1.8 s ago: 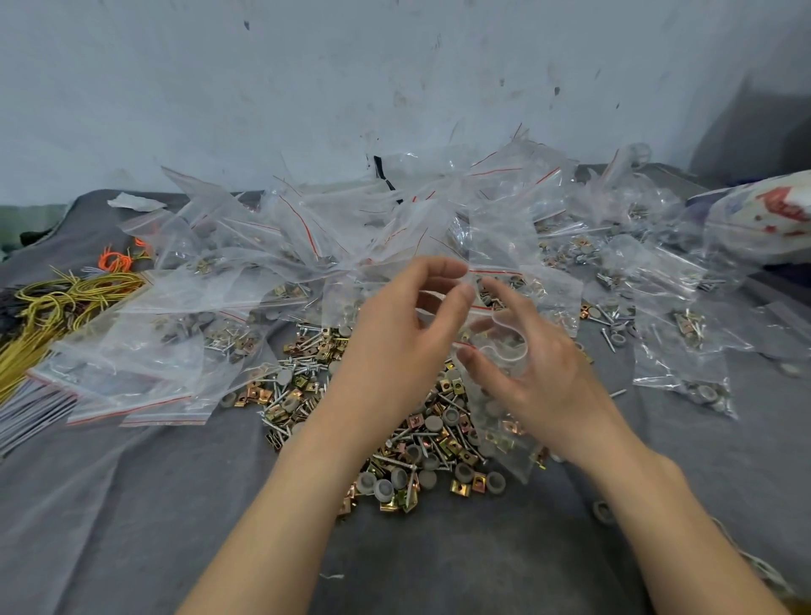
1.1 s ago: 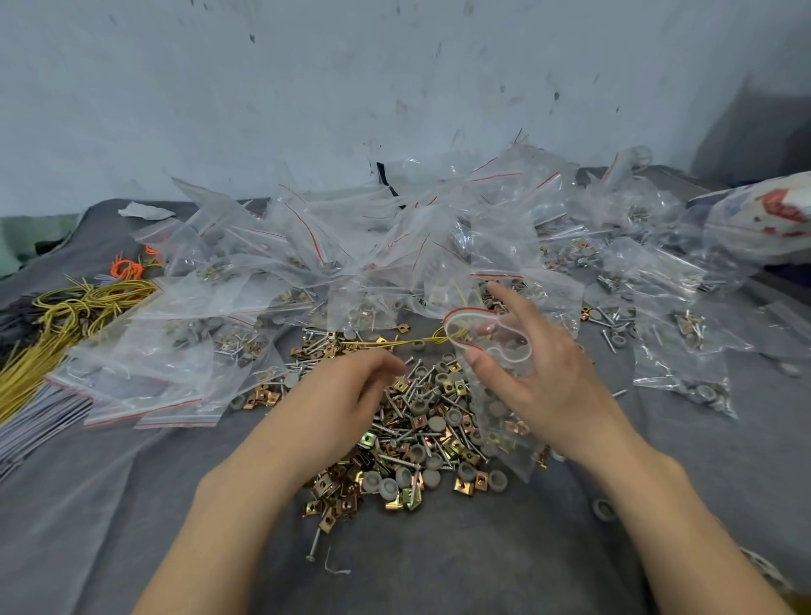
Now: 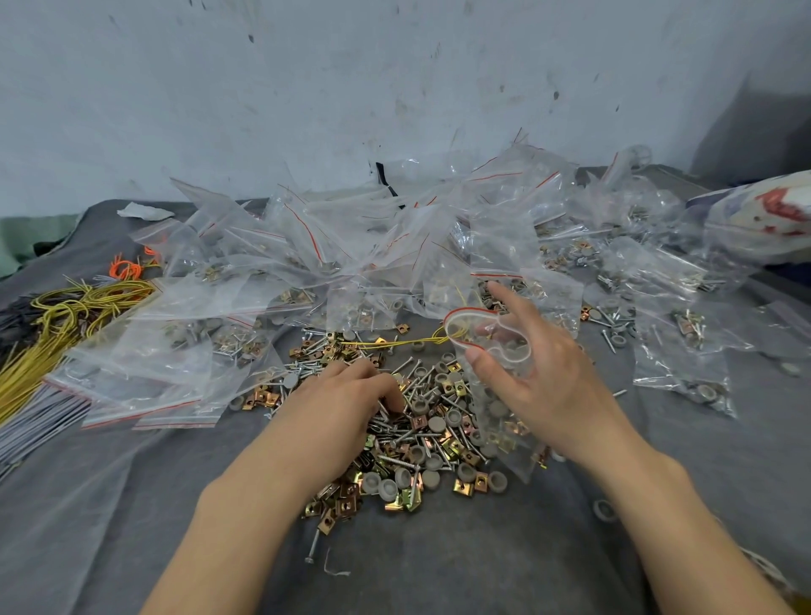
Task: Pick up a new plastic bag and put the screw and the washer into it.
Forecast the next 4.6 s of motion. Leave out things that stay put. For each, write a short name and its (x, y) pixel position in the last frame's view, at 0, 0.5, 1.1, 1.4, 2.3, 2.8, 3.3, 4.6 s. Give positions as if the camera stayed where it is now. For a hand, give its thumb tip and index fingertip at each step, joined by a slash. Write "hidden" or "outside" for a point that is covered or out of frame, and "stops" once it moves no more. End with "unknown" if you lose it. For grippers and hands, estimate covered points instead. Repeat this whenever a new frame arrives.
clear zip bag with red seal: (502, 385) (501, 386) (499, 386) (498, 386) (502, 385) (504, 386) (513, 372) (503, 369)
silver screw: hidden hidden (359, 345) (360, 330) (451, 301) hidden hidden hidden
left hand: (376, 395)/(410, 392) (378, 393)/(409, 390) (351, 330)/(354, 321) (347, 318)/(350, 306) (440, 286)/(444, 282) (427, 290)/(436, 297) (449, 406)/(442, 375) (408, 381)/(415, 376)
right hand: (469, 353)/(483, 286) (468, 352)/(484, 285) (470, 351)/(481, 286) (469, 350)/(481, 286) (471, 352)/(484, 286) (475, 352)/(488, 285) (497, 324)/(515, 264) (474, 346)/(505, 271)

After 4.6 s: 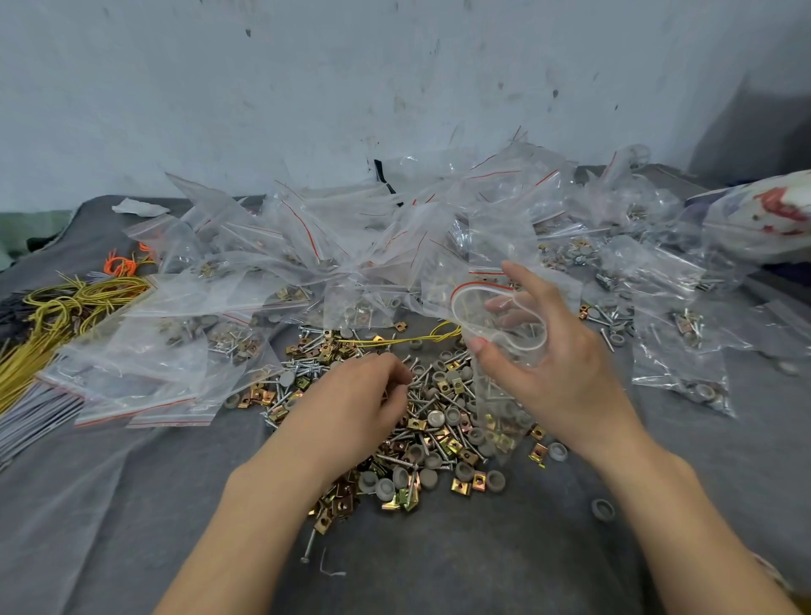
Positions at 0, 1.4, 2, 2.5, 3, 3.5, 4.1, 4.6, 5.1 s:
silver screw: hidden (372, 336) (371, 328) (433, 285) hidden hidden hidden hidden hidden
left hand: (406, 380)/(413, 374) (367, 333)/(377, 308) (367, 311)/(385, 305) (421, 287)/(448, 270) (470, 291)/(480, 264) (436, 396)/(435, 368) (444, 399)/(429, 380) (435, 369)/(432, 371) (359, 319)/(375, 308)
right hand: (472, 344)/(504, 268) (481, 328)/(510, 260) (484, 329)/(506, 262) (476, 339)/(502, 267) (469, 347)/(501, 264) (477, 338)/(512, 262) (470, 345)/(501, 267) stops

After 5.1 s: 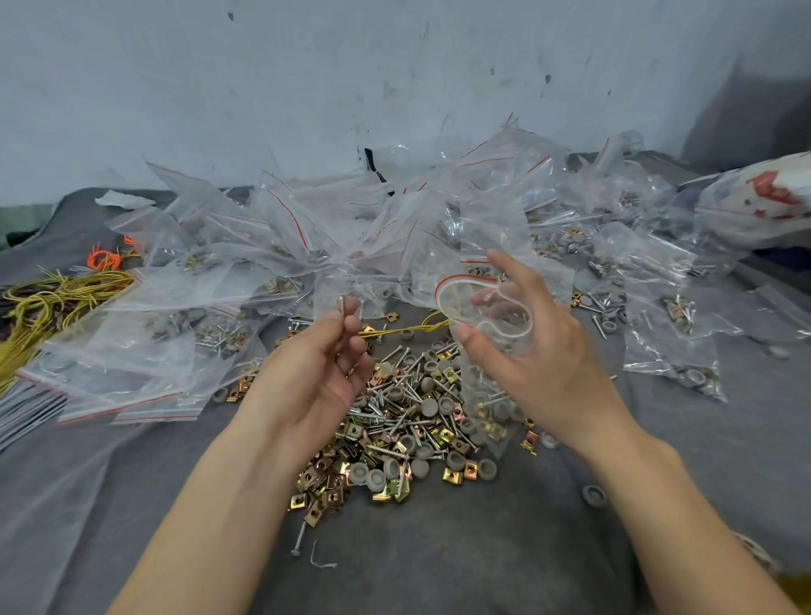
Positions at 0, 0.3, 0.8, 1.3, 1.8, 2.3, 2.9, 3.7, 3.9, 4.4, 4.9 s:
clear zip bag with red seal: (487, 359) (483, 360) (483, 360) (485, 359) (483, 359) (481, 361) (484, 359) (467, 367) stops
silver screw: (343, 308) (376, 275) (478, 281) hidden hidden hidden hidden hidden hidden hidden hidden
left hand: (347, 309)/(363, 298) (367, 288)/(374, 279) (465, 260)/(475, 256) (398, 312)/(410, 305) (407, 398)/(427, 367) (401, 400)/(424, 362) (405, 390)/(429, 365) (418, 261)/(424, 254) (435, 271)/(438, 259) (426, 427)/(408, 370) (424, 428)/(421, 400)
right hand: (459, 331)/(487, 255) (455, 336)/(484, 253) (449, 344)/(481, 250) (456, 337)/(491, 245) (458, 333)/(491, 248) (453, 335)/(488, 249) (456, 333)/(486, 250) (432, 341)/(462, 256) (434, 339)/(465, 255) (439, 335)/(470, 250) (440, 329)/(468, 250)

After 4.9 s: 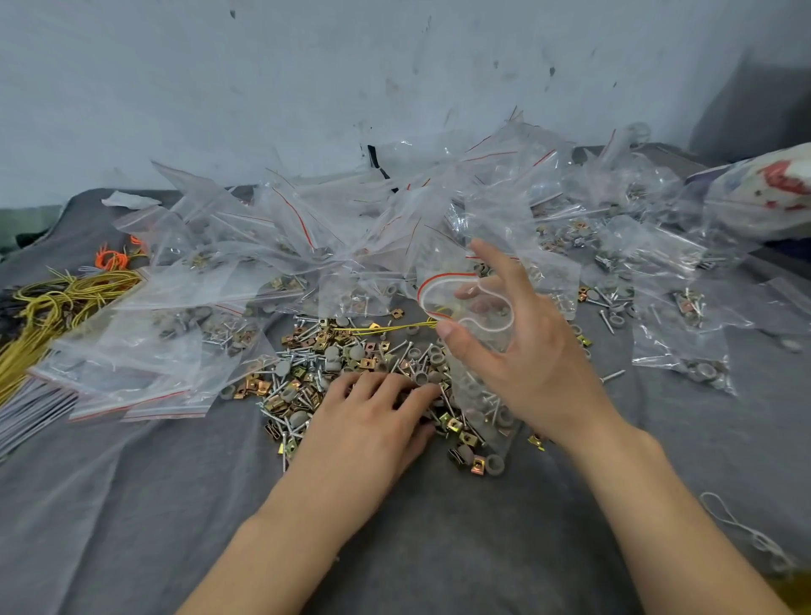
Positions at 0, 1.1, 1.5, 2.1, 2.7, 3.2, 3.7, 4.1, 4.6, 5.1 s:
left hand: (431, 424)/(427, 396) (381, 347)/(394, 334) (372, 349)/(381, 334) (440, 392)/(433, 370) (430, 381)/(419, 368) (392, 330)/(409, 329) (405, 327)/(408, 320) (401, 308)/(403, 317) (453, 233)/(466, 223) (390, 208)/(416, 206)
right hand: (446, 324)/(474, 244) (450, 323)/(477, 243) (452, 321)/(478, 244) (451, 321)/(473, 246) (456, 322)/(479, 246) (454, 322)/(476, 247) (451, 323)/(469, 252) (451, 324)/(465, 258) (437, 336)/(465, 251) (459, 313)/(495, 232)

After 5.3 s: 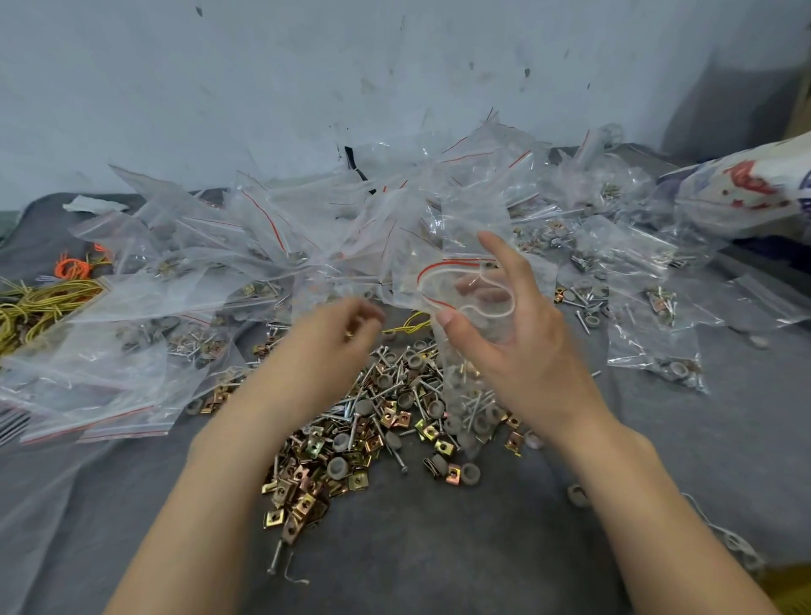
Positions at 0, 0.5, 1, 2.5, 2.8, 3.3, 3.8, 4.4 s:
left hand: (378, 318)/(391, 316) (415, 422)/(414, 393) (394, 410)/(403, 384) (419, 401)/(403, 406) (421, 427)/(419, 406) (401, 407)/(409, 400) (404, 402)/(403, 389) (409, 374)/(398, 375)

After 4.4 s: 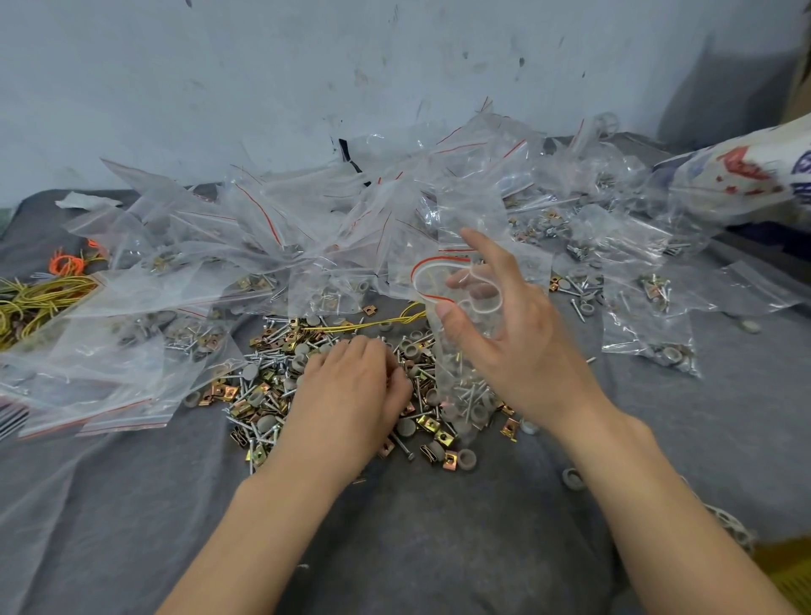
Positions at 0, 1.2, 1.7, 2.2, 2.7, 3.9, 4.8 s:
clear zip bag with red seal: (463, 345) (459, 351) (461, 344) (474, 336) (478, 329) (458, 337) (467, 328)
left hand: (405, 362)/(394, 365) (432, 281)/(449, 244) (405, 339)/(414, 345) (415, 434)/(434, 413) (460, 470)/(457, 448) (368, 256)/(389, 245) (338, 266)/(347, 246)
right hand: (443, 306)/(464, 232) (424, 322)/(455, 230) (431, 321)/(465, 227) (446, 299)/(488, 210) (456, 271)/(500, 206) (424, 316)/(466, 218) (445, 287)/(482, 211)

